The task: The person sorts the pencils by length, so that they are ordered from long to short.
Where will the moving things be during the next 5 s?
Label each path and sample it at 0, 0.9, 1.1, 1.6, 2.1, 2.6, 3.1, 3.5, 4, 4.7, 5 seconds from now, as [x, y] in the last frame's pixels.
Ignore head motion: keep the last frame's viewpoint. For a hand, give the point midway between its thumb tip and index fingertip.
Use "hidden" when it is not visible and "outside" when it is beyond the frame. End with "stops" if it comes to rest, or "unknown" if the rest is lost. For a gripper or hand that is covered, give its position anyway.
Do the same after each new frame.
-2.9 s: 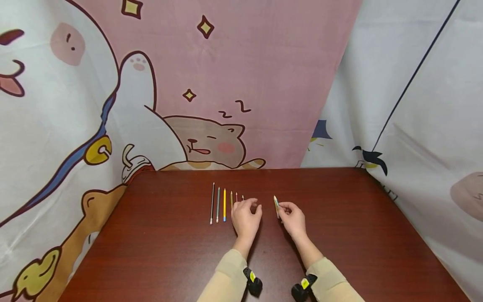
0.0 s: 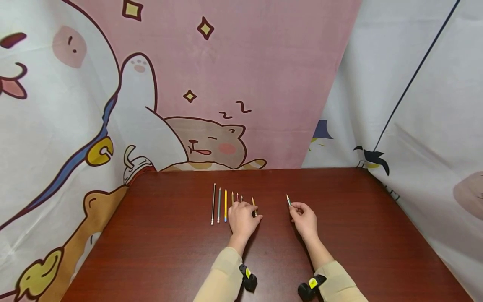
shortest blue-green pencil: [290, 203] [276, 204] [270, 205] [261, 205] [259, 207] [258, 208] stops
left hand: [265, 212] [260, 213] [259, 213] [258, 214] [258, 214] [258, 213] [255, 212] [250, 212] stops
right hand: [296, 207] [282, 208] [277, 209] [269, 209] [266, 209] [265, 209] [263, 211] stops

